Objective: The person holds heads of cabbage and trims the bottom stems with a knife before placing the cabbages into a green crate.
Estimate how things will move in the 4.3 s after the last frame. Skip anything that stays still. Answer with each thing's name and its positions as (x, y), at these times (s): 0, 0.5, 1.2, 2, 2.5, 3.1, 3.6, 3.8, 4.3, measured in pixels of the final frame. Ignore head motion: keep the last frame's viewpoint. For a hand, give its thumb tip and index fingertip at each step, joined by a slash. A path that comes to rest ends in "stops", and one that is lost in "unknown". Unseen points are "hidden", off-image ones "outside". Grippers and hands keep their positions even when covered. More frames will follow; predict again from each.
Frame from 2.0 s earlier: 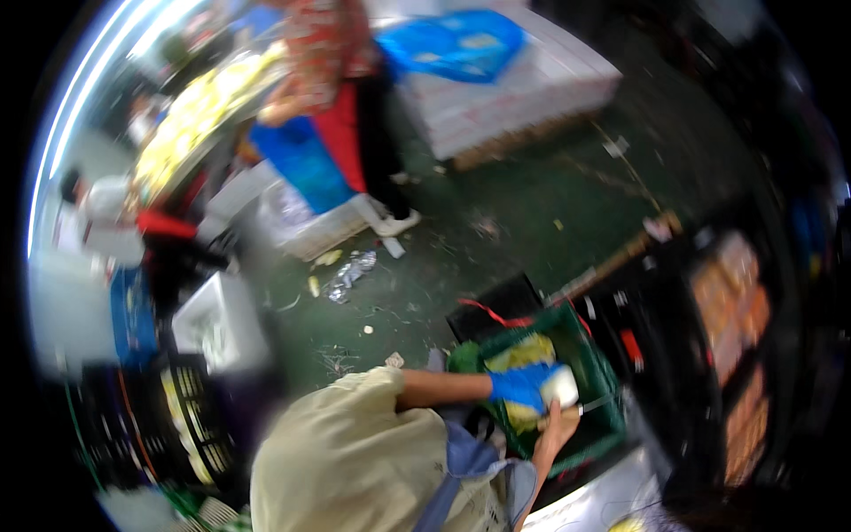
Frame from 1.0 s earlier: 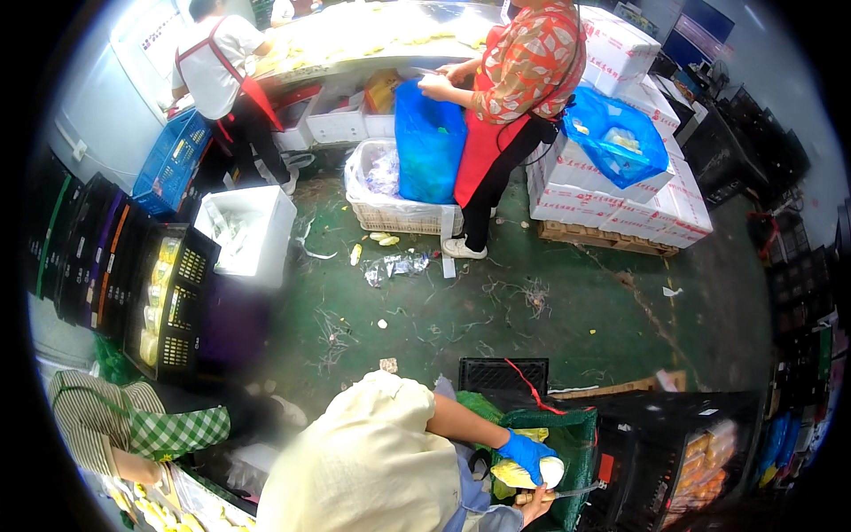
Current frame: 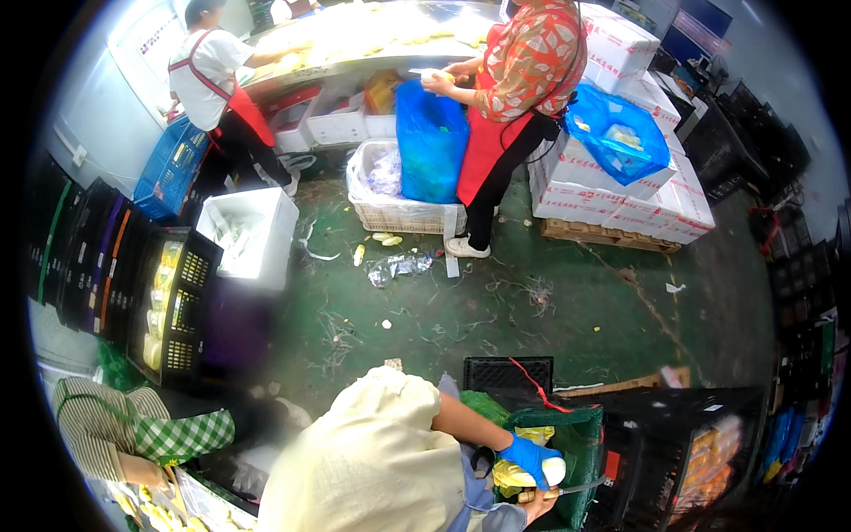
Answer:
curved knife with wooden handle: (564, 491) (564, 497) (560, 498) (555, 512) (560, 492) (560, 496) (558, 492) (551, 500) (556, 490)
yellow-white baby cabbage: (533, 471) (534, 474) (527, 476) (537, 450) (525, 470) (522, 477) (523, 477) (532, 466) (529, 477)
left hand: (550, 481)/(556, 472) (538, 489)/(559, 472) (537, 478)/(550, 460) (553, 442)/(549, 457) (532, 476)/(551, 464) (538, 480)/(547, 472) (541, 476)/(545, 473) (555, 460)/(552, 465) (544, 475)/(553, 456)
right hand: (549, 483)/(555, 482) (544, 487)/(553, 486) (535, 488)/(550, 489) (530, 495)/(540, 499) (526, 484)/(538, 483) (529, 487)/(536, 490) (528, 485)/(538, 490) (525, 487)/(536, 497) (528, 481)/(534, 483)

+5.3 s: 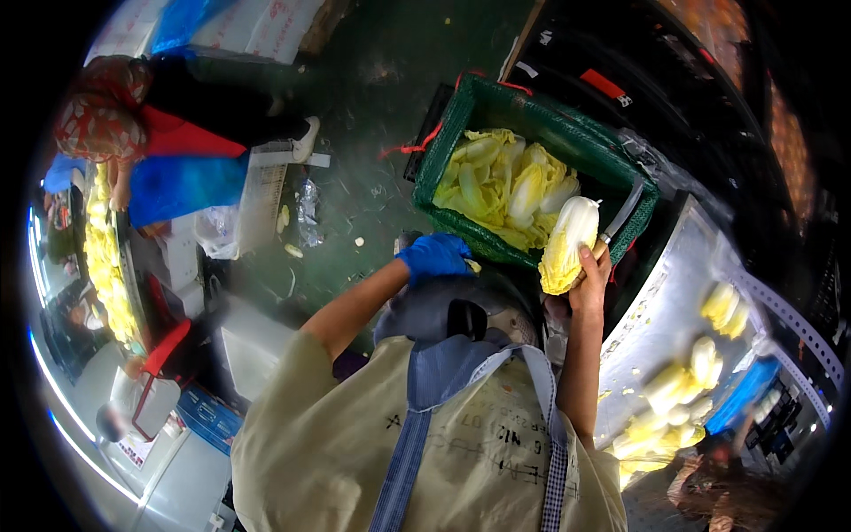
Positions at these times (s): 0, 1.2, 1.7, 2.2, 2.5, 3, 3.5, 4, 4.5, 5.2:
curved knife with wooden handle: (616, 221) (583, 199) (594, 196) (571, 190) (565, 186) (584, 189) (567, 191) (591, 191) (569, 194) (580, 196)
yellow-white baby cabbage: (569, 245) (519, 208) (507, 201) (518, 214) (516, 222) (512, 200) (516, 218) (492, 212) (517, 212) (496, 232)
left hand: (478, 271)/(469, 266) (531, 220)/(529, 178) (501, 167)/(528, 181) (527, 207)/(533, 186) (528, 208)/(530, 198) (504, 166)/(523, 165) (524, 216)/(530, 187) (496, 188)/(526, 201) (522, 193)/(528, 181) (507, 199)/(522, 222)
right hand: (581, 246)/(586, 231) (531, 224)/(550, 217) (558, 217)/(585, 205) (528, 227)/(542, 219) (534, 234)/(544, 217) (534, 216)/(552, 201) (526, 231)/(543, 219) (559, 220)/(573, 214) (522, 220)/(546, 212) (548, 238)/(557, 229)

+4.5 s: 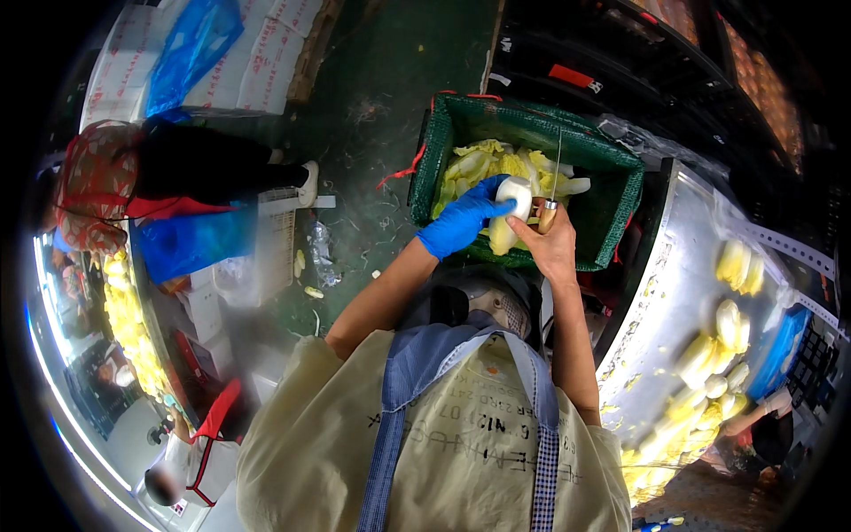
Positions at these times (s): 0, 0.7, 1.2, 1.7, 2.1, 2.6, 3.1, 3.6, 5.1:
curved knife with wooden handle: (555, 186) (565, 185) (524, 207) (511, 212) (512, 214) (540, 195) (530, 215) (561, 191) (629, 477)
yellow-white baby cabbage: (509, 213) (494, 234) (493, 208) (501, 213) (503, 215) (498, 202) (495, 206) (526, 208) (617, 457)
left hand: (510, 194)/(515, 182) (497, 202)/(517, 221) (509, 226)/(508, 200) (509, 238)/(513, 211) (508, 241)/(513, 214) (517, 222)/(516, 196) (501, 190)/(517, 177) (508, 191)/(515, 174) (512, 187)/(516, 177)
right hand: (515, 219)/(538, 208) (543, 232)/(550, 221) (526, 236)/(543, 230) (520, 237)/(538, 234) (521, 236)/(537, 234) (546, 215)/(545, 228) (543, 222)/(527, 239) (515, 219)/(532, 211) (616, 455)/(613, 462)

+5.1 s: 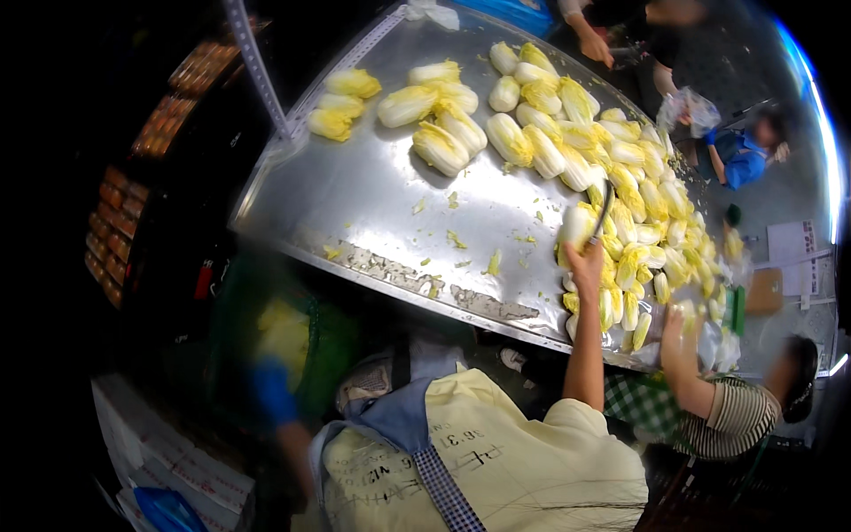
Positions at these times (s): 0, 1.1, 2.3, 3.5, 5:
curved knife with wooden handle: (604, 215) (622, 201) (389, 296) (263, 380) (274, 333)
yellow-white baby cabbage: (576, 234) (558, 254) hidden hidden hidden
large leafy yellow-white cabbage: (626, 193) (626, 193) (394, 277) (295, 353) (296, 349)
left hand: (267, 362)/(264, 354) (280, 361)/(274, 353) (382, 275)/(394, 252) (280, 394)/(250, 381) (279, 376)/(251, 375)
right hand: (566, 243)/(581, 239) (610, 225)/(625, 213) (409, 292)/(398, 273) (277, 380)/(278, 366) (286, 338)/(302, 331)

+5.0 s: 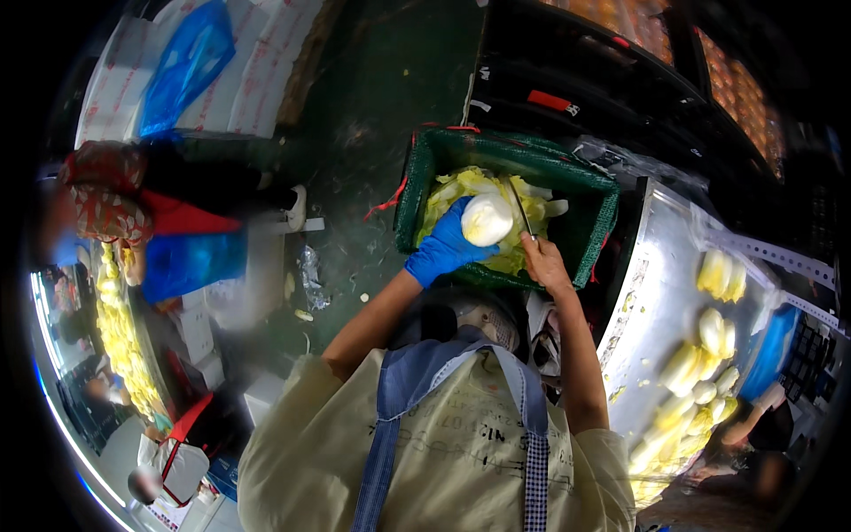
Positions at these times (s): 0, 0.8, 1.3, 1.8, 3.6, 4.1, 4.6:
curved knife with wooden handle: (524, 217) (559, 197) (526, 191) (535, 193) (580, 203) (562, 197) (557, 204)
large leafy yellow-white cabbage: (487, 221) (469, 221) (477, 228) (486, 221) (469, 205) (475, 219) (489, 229)
left hand: (496, 250)/(481, 201) (477, 210)/(472, 195) (476, 218)/(480, 197) (495, 247)/(484, 195) (461, 194)/(465, 184) (476, 202)/(480, 190) (488, 211)/(487, 198)
right hand: (526, 239)/(529, 250) (518, 235)/(531, 223) (491, 229)/(507, 210) (497, 231)/(513, 214) (535, 231)/(550, 218) (521, 230)/(539, 213) (514, 230)/(527, 215)

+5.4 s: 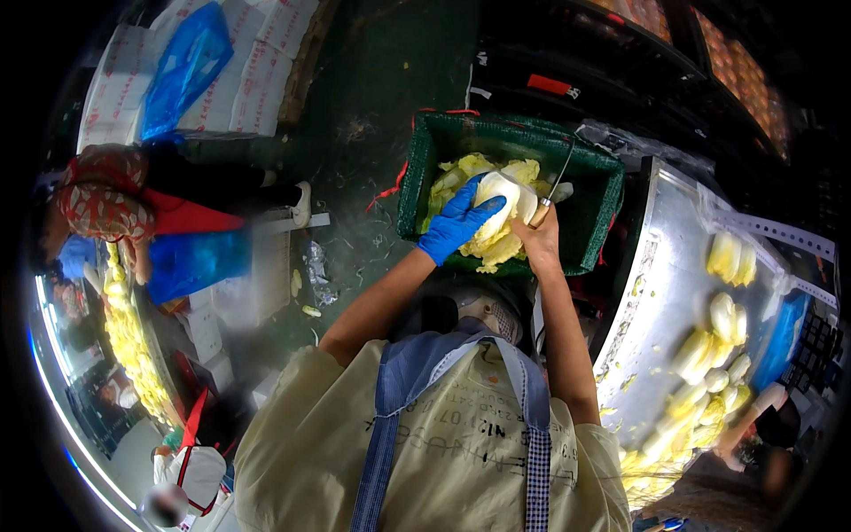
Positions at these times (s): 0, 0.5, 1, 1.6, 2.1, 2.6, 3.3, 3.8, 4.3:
curved knife with wooden handle: (556, 184) (558, 190) (561, 187) (561, 182) (584, 174) (568, 167) (546, 174) (553, 174) (525, 226)
large leafy yellow-white cabbage: (495, 213) (499, 217) (497, 215) (506, 210) (484, 193) (470, 191) (502, 211) (479, 188) (462, 226)
left hand: (498, 205)/(490, 179) (511, 214)/(503, 184) (504, 213)/(498, 181) (515, 219)/(501, 181) (492, 183)/(487, 167) (453, 161)/(472, 161) (505, 195)/(507, 185) (464, 156)/(484, 160) (469, 191)/(476, 190)
right hand: (510, 216)/(528, 198) (515, 215)/(532, 200) (521, 211)/(535, 199) (518, 209)/(538, 197) (542, 191)/(565, 184) (532, 199)/(561, 185) (513, 215)/(530, 202) (536, 205)/(547, 196) (506, 246)/(506, 247)

